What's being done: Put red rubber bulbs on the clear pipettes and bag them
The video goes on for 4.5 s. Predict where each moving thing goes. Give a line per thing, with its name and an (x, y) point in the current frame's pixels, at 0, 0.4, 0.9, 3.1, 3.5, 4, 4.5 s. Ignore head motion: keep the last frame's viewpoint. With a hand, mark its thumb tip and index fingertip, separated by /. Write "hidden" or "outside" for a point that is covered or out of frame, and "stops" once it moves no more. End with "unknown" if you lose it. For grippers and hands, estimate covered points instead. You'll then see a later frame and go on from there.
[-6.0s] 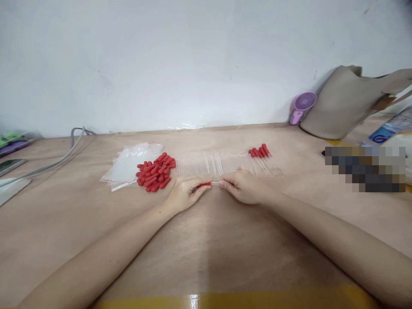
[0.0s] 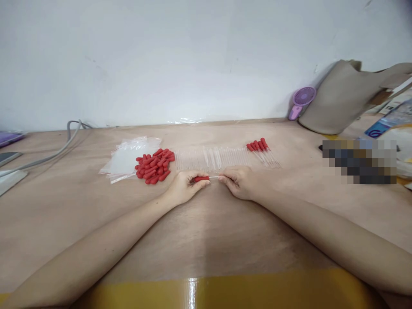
left hand: (209, 182)/(210, 179) (209, 182)/(210, 178) (207, 178)/(210, 173) (207, 180)/(210, 174) (202, 169)/(198, 172) (157, 148)/(159, 146) (160, 150)/(158, 148)

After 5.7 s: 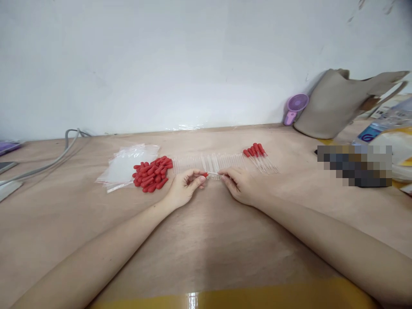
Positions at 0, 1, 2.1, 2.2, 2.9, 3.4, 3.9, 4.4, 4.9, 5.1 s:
clear pipette: (217, 174) (219, 186) (215, 185) (215, 184) hidden hidden hidden hidden hidden hidden
red rubber bulb: (203, 174) (205, 187) (201, 185) (202, 180) hidden hidden hidden hidden hidden hidden
clear pipette: hidden hidden hidden hidden hidden hidden hidden (243, 157) (221, 173) (221, 174)
left hand: (207, 178)/(206, 176) (210, 191)/(211, 191) (208, 188)/(210, 185) (203, 183)/(205, 174) (207, 187)/(209, 183) (207, 187)/(209, 186) (207, 187)/(209, 186) (176, 157)/(173, 159) (171, 161)/(169, 159) (170, 162)/(166, 160)
right hand: (224, 177)/(218, 176) (225, 186)/(218, 187) (216, 187)/(218, 195) (218, 184)/(219, 189) (253, 158)/(258, 165) (249, 158)/(257, 167) (245, 162)/(250, 169) (245, 161)/(247, 165) (227, 176)/(230, 179) (227, 176)/(229, 180)

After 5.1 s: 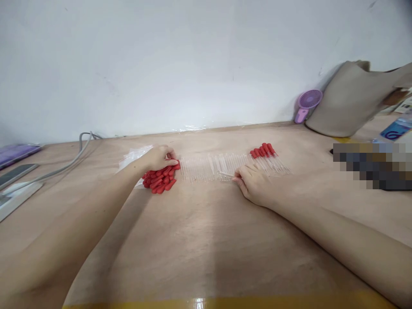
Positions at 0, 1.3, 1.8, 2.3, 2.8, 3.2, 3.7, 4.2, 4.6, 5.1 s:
clear pipette: (229, 175) (222, 179) (222, 186) (225, 183) (223, 187) (223, 189) (222, 190) (240, 170) hidden hidden
red rubber bulb: (170, 156) (206, 181) (209, 187) (209, 186) (208, 189) (208, 190) (208, 191) (227, 162) (264, 151) hidden
left hand: (178, 163)/(173, 161) (212, 186)/(210, 179) (215, 190)/(216, 189) (217, 190)/(216, 186) (218, 193)/(217, 191) (217, 193)/(217, 193) (216, 194)/(219, 191) (212, 189)/(211, 171) (213, 192)/(217, 180) (213, 192)/(217, 185)
right hand: (236, 177)/(238, 181) (228, 183)/(225, 184) (228, 186)/(223, 190) (230, 183)/(226, 183) (229, 187)/(227, 190) (226, 188)/(228, 194) (223, 188)/(231, 198) (239, 170)/(243, 177) (266, 155)/(269, 163) (259, 157)/(268, 163)

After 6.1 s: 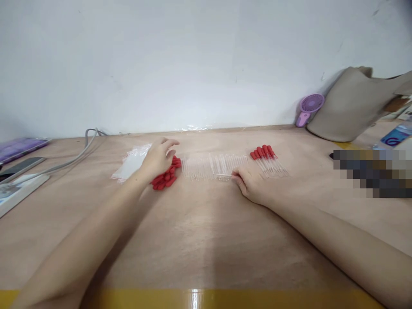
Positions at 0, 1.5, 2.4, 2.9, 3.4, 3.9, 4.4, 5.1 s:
clear pipette: (227, 176) (229, 175) (222, 185) (222, 183) (223, 185) (222, 187) (245, 163) hidden
red rubber bulb: hidden (206, 178) (208, 186) (207, 184) (208, 186) (207, 187) (232, 156) (269, 151)
left hand: (176, 151)/(180, 145) (212, 180)/(205, 177) (216, 189)/(215, 188) (215, 188)/(214, 185) (215, 190)/(216, 187) (215, 190)/(217, 186) (213, 189)/(215, 176) (213, 192)/(217, 189)
right hand: (236, 178)/(233, 180) (234, 178)/(227, 175) (228, 186)/(219, 187) (231, 185)/(220, 183) (227, 186)/(225, 189) (224, 187)/(226, 193) (245, 163)/(244, 170) (265, 158)/(274, 162)

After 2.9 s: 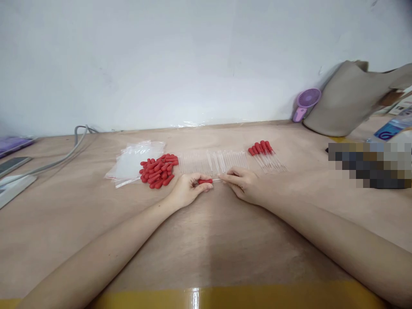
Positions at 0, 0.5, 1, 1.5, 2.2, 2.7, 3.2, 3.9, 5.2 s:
clear pipette: (220, 180) (221, 182) (220, 184) (243, 159) hidden hidden hidden hidden hidden
red rubber bulb: (205, 181) (206, 184) (206, 184) (230, 153) (267, 147) hidden hidden hidden hidden
clear pipette: hidden hidden hidden hidden hidden (247, 162) (246, 153) (228, 170) (219, 177)
red rubber bulb: hidden hidden hidden hidden hidden hidden hidden (169, 151) (203, 178)
left hand: (213, 185)/(212, 182) (214, 187)/(214, 184) (213, 187)/(215, 183) (211, 187)/(213, 173) (212, 189)/(215, 186) (212, 190)/(215, 188) (211, 185)/(211, 183) (175, 157)/(176, 156) (206, 180)/(201, 176)
right hand: (229, 182)/(219, 180) (226, 183)/(224, 186) (222, 184)/(224, 190) (243, 159)/(243, 166) (263, 153)/(272, 157) (245, 162)/(250, 168) (247, 157)/(249, 163) (233, 173)/(234, 175) (226, 181)/(220, 178)

